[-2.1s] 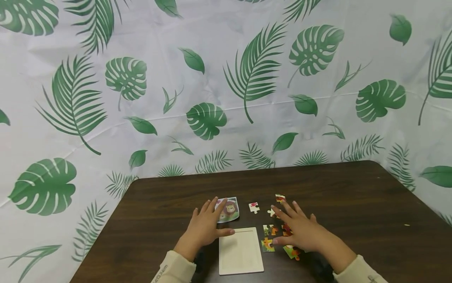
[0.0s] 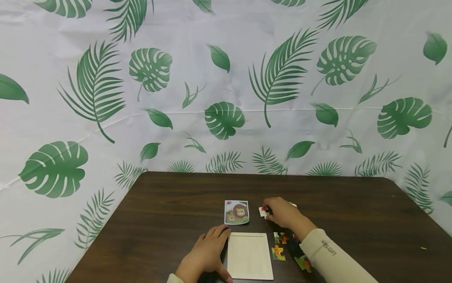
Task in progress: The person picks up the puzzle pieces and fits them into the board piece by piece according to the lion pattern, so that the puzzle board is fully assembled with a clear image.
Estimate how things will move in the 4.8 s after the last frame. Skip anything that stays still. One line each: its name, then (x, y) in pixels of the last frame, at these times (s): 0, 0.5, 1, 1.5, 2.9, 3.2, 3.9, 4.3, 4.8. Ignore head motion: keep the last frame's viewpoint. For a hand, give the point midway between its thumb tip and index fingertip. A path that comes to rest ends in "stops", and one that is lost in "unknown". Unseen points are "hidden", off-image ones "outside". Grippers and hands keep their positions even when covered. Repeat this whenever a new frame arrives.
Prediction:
white puzzle piece with pink flower: (263, 211) (263, 212) (261, 214) (246, 229) (237, 239) stops
right hand: (266, 213) (265, 212) (263, 213) (250, 227) (241, 237) stops

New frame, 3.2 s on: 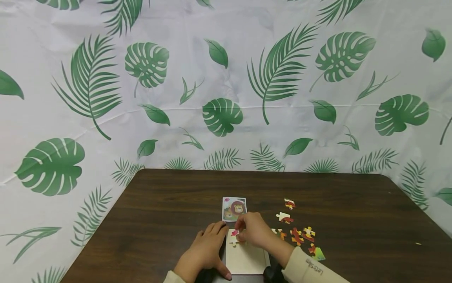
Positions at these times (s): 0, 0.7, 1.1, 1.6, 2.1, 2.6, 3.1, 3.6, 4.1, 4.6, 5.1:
right hand: (240, 235) (239, 235) (238, 235) (240, 236) (240, 230) (264, 207) (283, 198) (286, 203) (285, 213) (285, 217) (285, 217)

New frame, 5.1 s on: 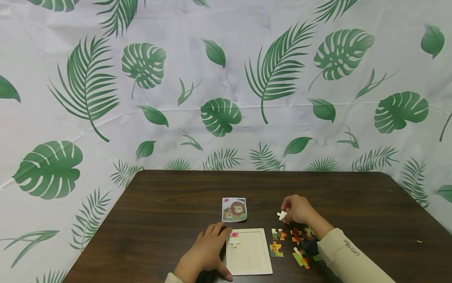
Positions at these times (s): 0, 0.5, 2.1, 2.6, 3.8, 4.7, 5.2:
white puzzle piece with brown mane patch: (284, 215) (284, 215) (270, 215) (266, 218) (250, 232) (245, 236) (244, 236)
right hand: (285, 216) (285, 216) (270, 215) (266, 218) (251, 230) (245, 235) (245, 235)

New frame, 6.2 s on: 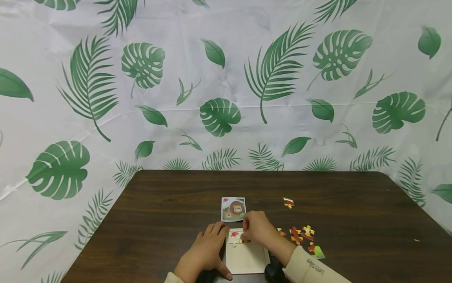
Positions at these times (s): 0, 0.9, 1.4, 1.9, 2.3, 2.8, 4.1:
right hand: (245, 235) (244, 236) (246, 239) (246, 238) (245, 237) (253, 219) (290, 202)

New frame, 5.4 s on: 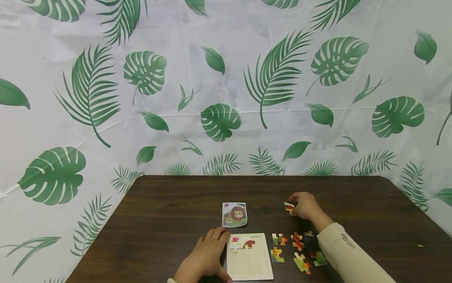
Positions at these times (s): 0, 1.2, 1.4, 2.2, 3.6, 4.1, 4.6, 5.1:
red-brown puzzle piece with white edge: (290, 208) (291, 206) (291, 207) (284, 210) (257, 235) (258, 244) stops
right hand: (292, 208) (294, 206) (295, 206) (289, 208) (260, 229) (259, 237) stops

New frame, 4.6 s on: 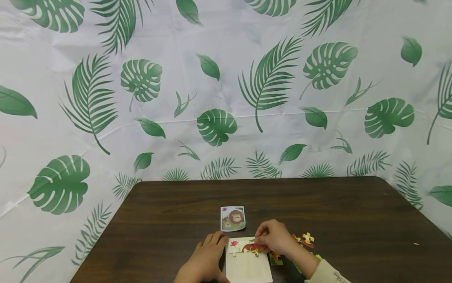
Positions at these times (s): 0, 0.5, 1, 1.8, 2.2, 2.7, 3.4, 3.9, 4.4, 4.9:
right hand: (257, 239) (257, 240) (257, 240) (258, 243) (259, 237) (271, 231) (279, 240) stops

